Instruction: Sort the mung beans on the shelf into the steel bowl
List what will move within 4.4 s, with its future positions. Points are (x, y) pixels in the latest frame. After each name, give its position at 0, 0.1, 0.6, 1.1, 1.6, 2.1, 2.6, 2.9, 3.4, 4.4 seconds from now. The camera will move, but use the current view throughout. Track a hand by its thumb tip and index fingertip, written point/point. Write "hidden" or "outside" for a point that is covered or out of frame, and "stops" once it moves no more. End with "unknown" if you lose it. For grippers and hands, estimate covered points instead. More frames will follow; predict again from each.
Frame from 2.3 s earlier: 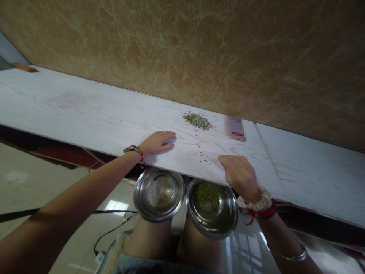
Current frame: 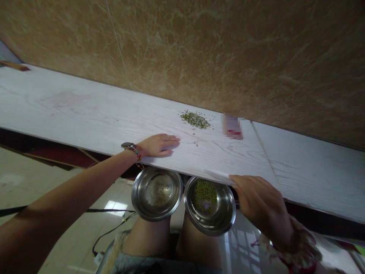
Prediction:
translucent plastic scraper: (222, 179) (222, 169) (209, 154) (208, 149) (212, 150) (205, 148) (206, 156) (211, 158) (211, 161) (220, 173)
right hand: (237, 187)/(224, 182) (236, 175)/(224, 169) (218, 155)/(209, 152) (216, 148)/(208, 147) (220, 148)/(212, 146) (213, 145)/(206, 145) (219, 156)/(208, 154) (222, 156)/(214, 154) (220, 159)/(211, 156) (235, 179)/(226, 175)

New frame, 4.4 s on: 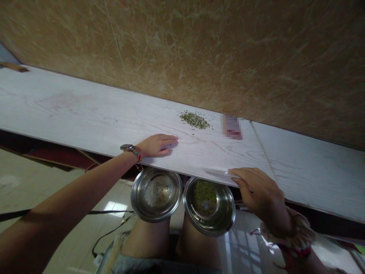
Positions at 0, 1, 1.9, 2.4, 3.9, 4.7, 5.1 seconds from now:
translucent plastic scraper: (220, 174) (205, 141) (212, 147) (209, 146) (205, 146) (228, 148) (220, 149)
left hand: (171, 151)/(177, 145) (171, 149)/(176, 141) (171, 149)/(175, 141) (168, 144)/(171, 136) (153, 143)/(159, 137) (147, 140)/(151, 133) unknown
right hand: (235, 179)/(226, 176) (211, 138)/(205, 136) (220, 144)/(214, 143) (217, 145)/(210, 142) (211, 146)/(205, 144) (234, 135)/(231, 133) (227, 135)/(224, 134)

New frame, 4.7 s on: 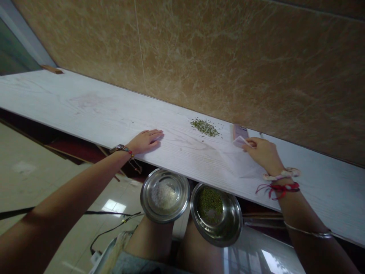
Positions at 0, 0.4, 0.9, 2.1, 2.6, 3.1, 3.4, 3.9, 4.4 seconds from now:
translucent plastic scraper: (237, 158) (229, 159) (228, 160) (187, 157) (183, 161) (224, 137) (222, 147) (219, 149) (218, 124)
right hand: (244, 145)/(241, 144) (237, 145)/(234, 143) (236, 145)/(236, 147) (194, 146)/(194, 148) (185, 149)/(179, 148) (236, 133)/(230, 129) (230, 146)/(225, 143) (228, 150)/(219, 146) (228, 127)/(221, 123)

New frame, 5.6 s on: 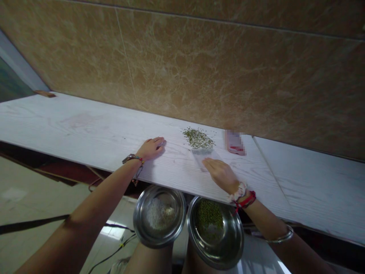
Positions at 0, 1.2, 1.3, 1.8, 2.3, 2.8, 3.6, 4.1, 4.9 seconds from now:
translucent plastic scraper: (201, 158) (223, 163) (223, 163) (224, 161) (220, 163) (223, 167) (224, 169) (222, 171) (221, 172)
left hand: (161, 147)/(165, 142) (162, 147)/(165, 142) (163, 149)/(166, 143) (167, 156)/(174, 153) (167, 155)/(173, 151) stops
right hand: (210, 166)/(202, 163) (234, 165)/(224, 159) (236, 166)/(225, 160) (236, 163)/(226, 159) (235, 165)/(223, 161) (236, 166)/(225, 163) (238, 169)/(227, 166) (237, 173)/(226, 170) (237, 175)/(224, 171)

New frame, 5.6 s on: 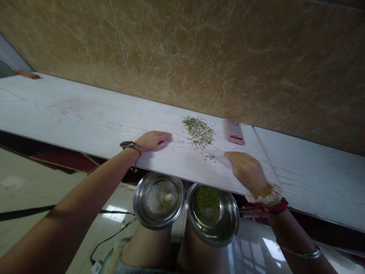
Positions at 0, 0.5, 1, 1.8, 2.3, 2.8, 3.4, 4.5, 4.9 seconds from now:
translucent plastic scraper: (220, 158) (220, 156) (218, 158) (221, 154) (218, 153) (221, 156) (212, 154) (211, 153) (217, 162)
left hand: (165, 142)/(171, 137) (165, 142)/(172, 137) (165, 142)/(171, 137) (170, 147)/(172, 139) (172, 152)/(176, 144) (172, 151)/(176, 144) (172, 150)/(176, 144) (172, 150)/(176, 145) (173, 157)/(180, 155)
right hand: (233, 159)/(222, 155) (233, 158)/(222, 154) (232, 159)/(222, 155) (233, 155)/(223, 151) (231, 155)/(221, 151) (235, 158)/(224, 154) (227, 157)/(215, 153) (225, 156)/(213, 152) (232, 161)/(220, 160)

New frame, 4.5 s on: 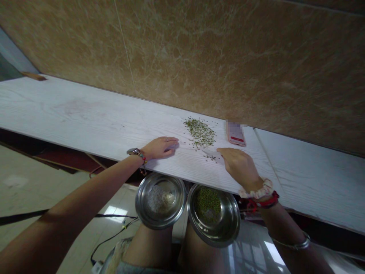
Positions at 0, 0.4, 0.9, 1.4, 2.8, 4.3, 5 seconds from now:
translucent plastic scraper: (213, 154) (218, 163) (218, 170) (229, 178) (212, 142) (211, 156) (212, 160)
left hand: (173, 151)/(178, 146) (175, 157)/(181, 156) (175, 164)/(183, 153) (175, 166)/(184, 163) (168, 145)/(170, 140) stops
right hand: (227, 157)/(214, 153) (234, 162)/(222, 161) (234, 172)/(221, 170) (244, 182)/(233, 175) (221, 144)/(212, 141) (224, 159)/(214, 157) (227, 163)/(216, 162)

